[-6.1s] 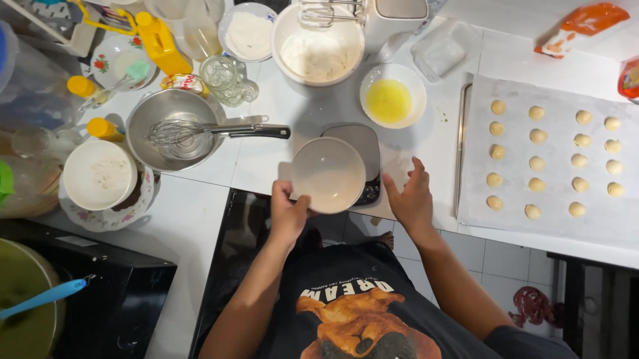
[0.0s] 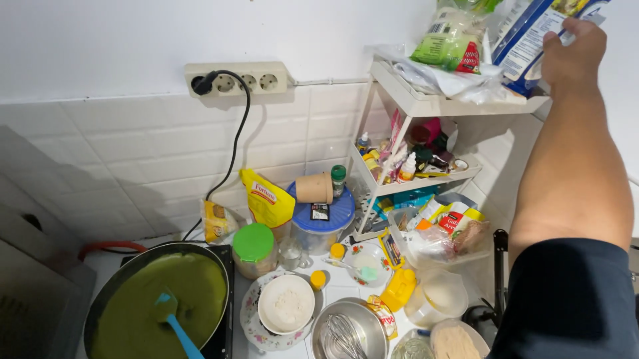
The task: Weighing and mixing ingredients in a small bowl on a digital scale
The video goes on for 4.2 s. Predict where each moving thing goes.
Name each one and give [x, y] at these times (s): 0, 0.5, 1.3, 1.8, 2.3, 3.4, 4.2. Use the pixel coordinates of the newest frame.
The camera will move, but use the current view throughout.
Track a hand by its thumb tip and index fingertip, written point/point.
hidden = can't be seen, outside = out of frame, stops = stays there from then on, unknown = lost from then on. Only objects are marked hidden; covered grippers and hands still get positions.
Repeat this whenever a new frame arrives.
blue flour bag: [539, 42] [579, 53] outside outside outside outside outside
right hand: [551, 33]/[566, 21] [625, 18]/outside unknown

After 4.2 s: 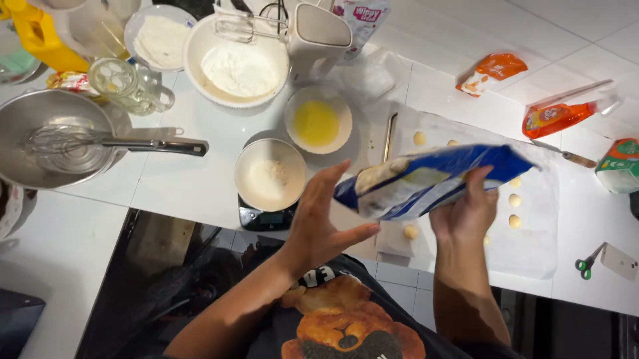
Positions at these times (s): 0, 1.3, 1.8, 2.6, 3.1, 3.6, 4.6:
blue flour bag: [431, 182] [445, 72] stops
yellow margarine packet: [72, 83] [72, 83] [105, 88] [56, 126] [227, 238] [297, 250] [333, 230]
left hand: [374, 232]/[347, 167] [44, 74]/[48, 74] [90, 86]/[93, 84] [60, 143]/[67, 155] [243, 244]/[244, 253] [275, 252]/[270, 223] [310, 276]/[314, 271]

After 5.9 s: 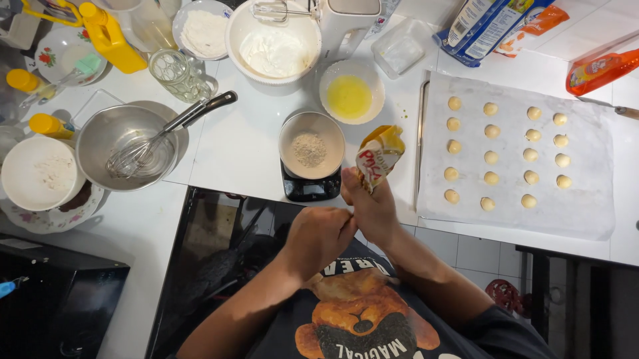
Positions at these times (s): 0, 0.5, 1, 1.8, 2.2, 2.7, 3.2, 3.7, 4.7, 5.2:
small white bowl: [312, 146] [312, 146] [312, 146] [312, 146] [312, 146] [312, 145] [312, 149] [314, 176] [444, 247] [523, 268]
yellow margarine packet: [375, 162] [344, 177] [367, 193] [356, 136] [349, 135] [367, 147] [388, 187] [350, 196] [491, 278] [583, 296]
left hand: [351, 217]/[337, 237] [354, 191]/[344, 159] [365, 209]/[364, 173] [202, 188]/[192, 169] [205, 189]/[195, 171] [282, 163]/[272, 157] [288, 163]/[282, 160] [274, 195]/[276, 188] [337, 176]/[339, 173] [389, 177]/[388, 174]
right hand: [343, 172]/[347, 194] [338, 196]/[337, 175] [343, 203]/[353, 205] [352, 137]/[358, 146] [348, 146]/[353, 146] [354, 156]/[362, 145] [369, 190]/[376, 191] [334, 181]/[339, 176] [474, 275]/[473, 254] [560, 289]/[553, 270]

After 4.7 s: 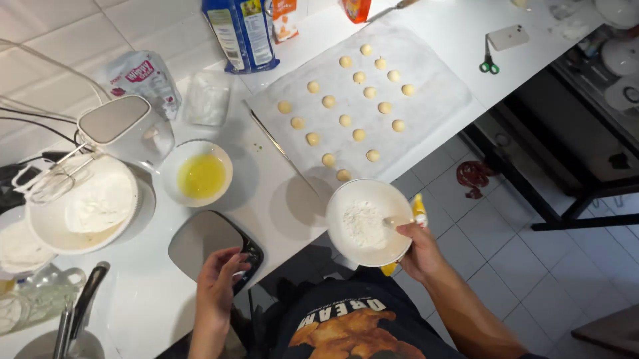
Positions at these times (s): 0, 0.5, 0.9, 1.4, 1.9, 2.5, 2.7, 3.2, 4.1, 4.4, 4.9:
small white bowl: [369, 222] [435, 185] [317, 103] [218, 74] [194, 63] [214, 123] [221, 206] [199, 236] [195, 244] stops
yellow margarine packet: [415, 219] [482, 174] [355, 92] [217, 36] [183, 43] [243, 95] [253, 182] [235, 212] [223, 214] [229, 220] [229, 216]
left hand: [238, 253]/[240, 246] [276, 219]/[275, 215] [183, 299]/[182, 294] [141, 321]/[143, 316] [143, 332]/[141, 326] [164, 297]/[163, 287] [182, 264]/[179, 250] [187, 265]/[182, 254] [259, 285]/[254, 263] [272, 282]/[258, 258] [259, 295]/[240, 274]
right hand: [400, 231]/[392, 210] [464, 183]/[453, 170] [336, 106]/[337, 99] [224, 59]/[234, 39] [198, 58]/[193, 21] [231, 126]/[239, 105] [240, 206]/[243, 187] [216, 232]/[230, 216] [232, 219]/[225, 210] [238, 228]/[231, 216] [242, 217]/[230, 211]

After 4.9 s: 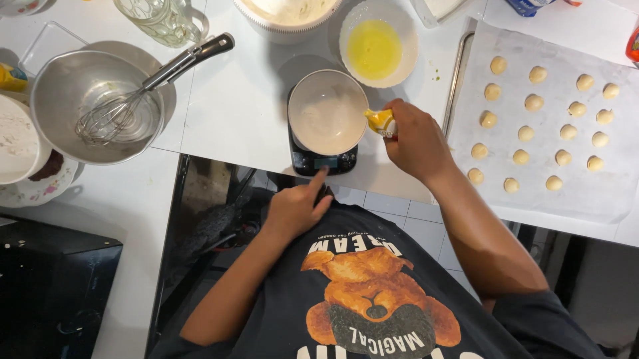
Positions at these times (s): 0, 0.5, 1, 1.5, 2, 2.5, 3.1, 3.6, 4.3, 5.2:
yellow margarine packet: [381, 122] [390, 112] [385, 110] [401, 96] [404, 95] [360, 116] [384, 122] [386, 119] [384, 125] [413, 126]
left hand: [327, 202]/[324, 171] [243, 199]/[237, 178] [231, 196]/[226, 176] [228, 189]/[223, 170] [227, 191]/[222, 170] [225, 192]/[219, 171] [230, 193]/[224, 172] stops
right hand: [390, 134]/[388, 118] [378, 108]/[380, 118] [370, 109]/[373, 118] [359, 111]/[365, 119] [358, 114]/[366, 120] [351, 121]/[367, 113] [360, 119]/[367, 122] [353, 122]/[365, 122] [361, 121]/[367, 123] [364, 119]/[372, 125]

